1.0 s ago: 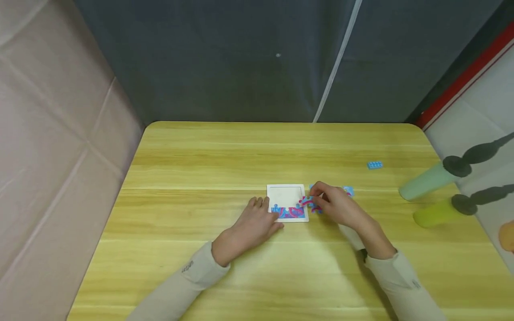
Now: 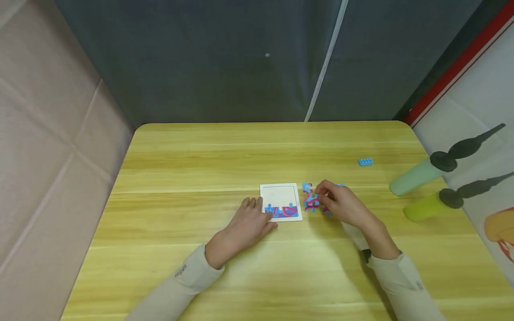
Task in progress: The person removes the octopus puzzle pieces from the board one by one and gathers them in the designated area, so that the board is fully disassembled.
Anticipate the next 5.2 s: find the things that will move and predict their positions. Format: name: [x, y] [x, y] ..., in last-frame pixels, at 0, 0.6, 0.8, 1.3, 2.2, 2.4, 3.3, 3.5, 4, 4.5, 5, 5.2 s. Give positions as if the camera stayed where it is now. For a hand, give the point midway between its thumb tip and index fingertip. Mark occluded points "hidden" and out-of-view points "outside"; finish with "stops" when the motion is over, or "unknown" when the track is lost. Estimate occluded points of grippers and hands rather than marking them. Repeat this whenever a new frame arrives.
blue and pink puzzle edge piece with curved stripe: [313, 201] [319, 201] [320, 203] [327, 202] [337, 204] [339, 205] [343, 206] [344, 206] [345, 207] [344, 208] hidden hidden
right hand: [318, 198] [325, 199] [327, 200] [332, 201] [342, 202] [343, 202] [349, 203] [350, 202] [349, 203] [346, 204] [327, 206] [319, 205]

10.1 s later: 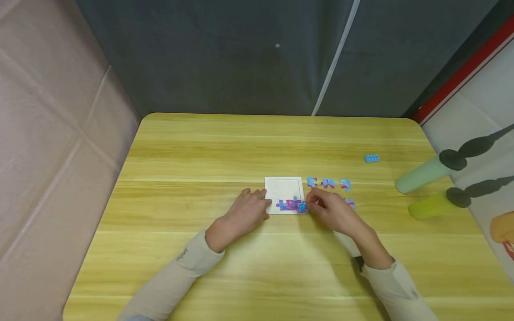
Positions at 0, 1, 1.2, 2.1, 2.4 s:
mostly blue puzzle corner piece: [302, 207] [313, 213] [314, 216] [316, 221] [316, 222]
right hand: [308, 206] [320, 212] [320, 213] [319, 216] [308, 212]

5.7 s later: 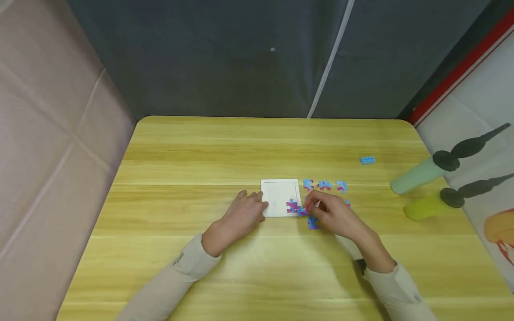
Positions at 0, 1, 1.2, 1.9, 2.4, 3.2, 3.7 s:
blue and magenta puzzle edge piece: [304, 210] [311, 213] [313, 213] [320, 217] [325, 219] [329, 221] [329, 222]
right hand: [309, 211] [317, 212] [319, 212] [326, 216] [332, 217] [335, 218] [331, 218]

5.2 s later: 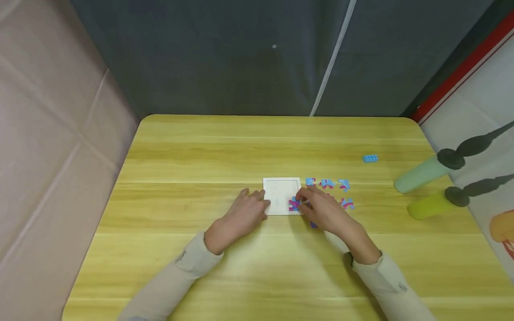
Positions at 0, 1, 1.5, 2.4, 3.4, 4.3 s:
magenta and blue puzzle corner piece: [295, 204] [298, 206] [304, 207] [314, 206] [328, 213] [341, 217]
right hand: [299, 206] [303, 206] [310, 207] [321, 207] [334, 210] [346, 213]

